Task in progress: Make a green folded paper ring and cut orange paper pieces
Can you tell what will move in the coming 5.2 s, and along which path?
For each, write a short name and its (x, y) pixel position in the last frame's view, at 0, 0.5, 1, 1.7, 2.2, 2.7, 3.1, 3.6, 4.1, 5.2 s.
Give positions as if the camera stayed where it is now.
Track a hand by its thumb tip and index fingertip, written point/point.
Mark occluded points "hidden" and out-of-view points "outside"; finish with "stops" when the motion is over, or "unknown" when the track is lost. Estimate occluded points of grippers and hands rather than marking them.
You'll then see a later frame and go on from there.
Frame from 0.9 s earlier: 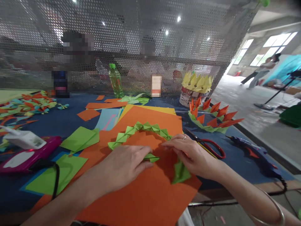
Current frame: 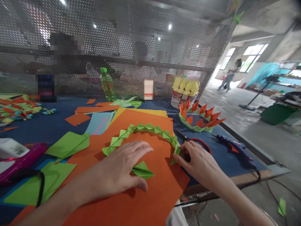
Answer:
green folded paper chain: (126, 132) (119, 134) (113, 137) (113, 137) (112, 137) (112, 137) (111, 137) (112, 137) stops
blue hot glue gun: (235, 147) (235, 147) (235, 147) (235, 147) (235, 147) (235, 147) (235, 147) (235, 147) (234, 144) (222, 143)
left hand: (148, 186)/(151, 152) (168, 143)/(174, 134) (170, 148)/(175, 147) (175, 145)/(174, 144) (176, 145)/(177, 144) (175, 144)/(176, 148) (175, 147)/(177, 149) (176, 153)/(178, 154) (174, 148)/(178, 150) (179, 147)/(181, 146)
right hand: (175, 154)/(183, 156) (183, 154)/(186, 154) (187, 154)/(188, 154) (191, 155)/(190, 156) (189, 154)/(189, 156) (186, 154)/(186, 152) (186, 155)/(185, 155) (185, 157)/(183, 159) (231, 145)/(232, 146) (222, 156)/(220, 149)

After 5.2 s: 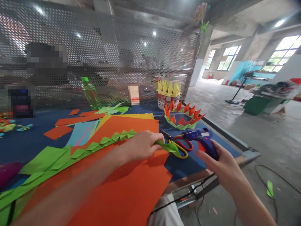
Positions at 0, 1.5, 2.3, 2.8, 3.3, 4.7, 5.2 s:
blue hot glue gun: (201, 137) (196, 146) (183, 138) (185, 137) (193, 143) (182, 150) hidden
left hand: (161, 147)/(164, 146) (159, 143)/(161, 145) (156, 143)/(161, 144) (154, 139)/(159, 140) (152, 140)/(158, 138) (152, 143)/(159, 141) (151, 142)/(158, 139)
right hand: (197, 149)/(198, 143) (187, 156)/(192, 153) (176, 143)/(173, 142) (177, 143)/(175, 141) (182, 153)/(192, 156) (185, 154)/(186, 153) unknown

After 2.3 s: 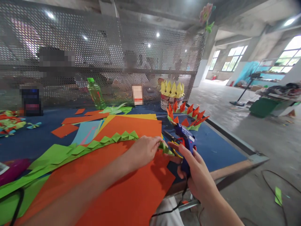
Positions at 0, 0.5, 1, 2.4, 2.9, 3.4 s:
blue hot glue gun: (187, 139) (189, 138) (197, 144) (186, 152) hidden hidden
left hand: (159, 143)/(164, 145) (157, 140)/(162, 141) (155, 140)/(161, 138) (155, 144)/(162, 141) stops
right hand: (180, 144)/(176, 143) (181, 144)/(179, 142) (186, 154)/(196, 158) (189, 156)/(190, 155) unknown

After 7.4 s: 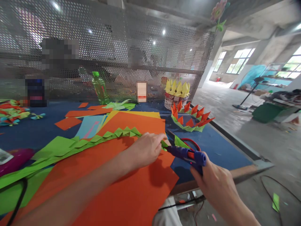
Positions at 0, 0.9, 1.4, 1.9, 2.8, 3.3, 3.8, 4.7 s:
blue hot glue gun: (193, 156) (211, 153) (205, 149) (194, 141) (185, 145) (181, 156) (148, 160) (137, 155)
left hand: (159, 143)/(166, 141) (158, 141)/(164, 139) (156, 137)/(161, 135) (152, 143)/(158, 137) (136, 200)/(143, 183) unknown
right hand: (196, 164)/(195, 156) (203, 161)/(209, 163) (197, 160)/(206, 164) (185, 152)/(191, 155) (174, 154)/(183, 157) (167, 172)/(175, 174) (137, 183)/(149, 182) (145, 176)/(146, 153)

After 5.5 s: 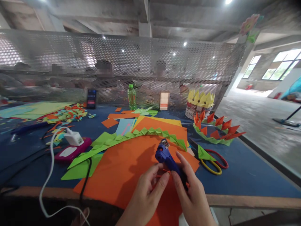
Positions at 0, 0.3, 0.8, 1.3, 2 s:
blue hot glue gun: (165, 156) (166, 157) (171, 156) (177, 161) (213, 155)
left hand: (168, 173)/(170, 165) (167, 172)/(169, 165) (167, 171)/(170, 168) (173, 180)/(174, 175) (158, 189)/(165, 174)
right hand: (175, 174)/(176, 155) (176, 174)/(179, 155) (184, 174)/(186, 155) (191, 177)/(192, 159) (218, 176)/(224, 160)

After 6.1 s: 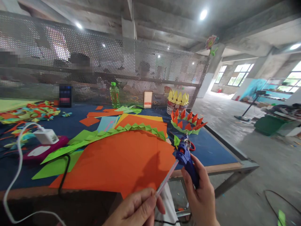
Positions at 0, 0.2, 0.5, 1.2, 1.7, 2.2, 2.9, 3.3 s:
blue hot glue gun: (185, 154) (184, 154) (184, 154) (178, 165) (185, 165) (183, 163) (194, 167) (196, 169)
translucent glue stick: hidden hidden hidden (163, 181) (163, 179) (165, 177) (131, 197) (176, 177)
right hand: (186, 171)/(190, 156) (184, 171)/(190, 156) (185, 172)/(191, 158) (181, 181)/(192, 165) (182, 181)/(186, 164) (179, 176)/(187, 162) (190, 180)/(199, 166) (192, 182)/(200, 171)

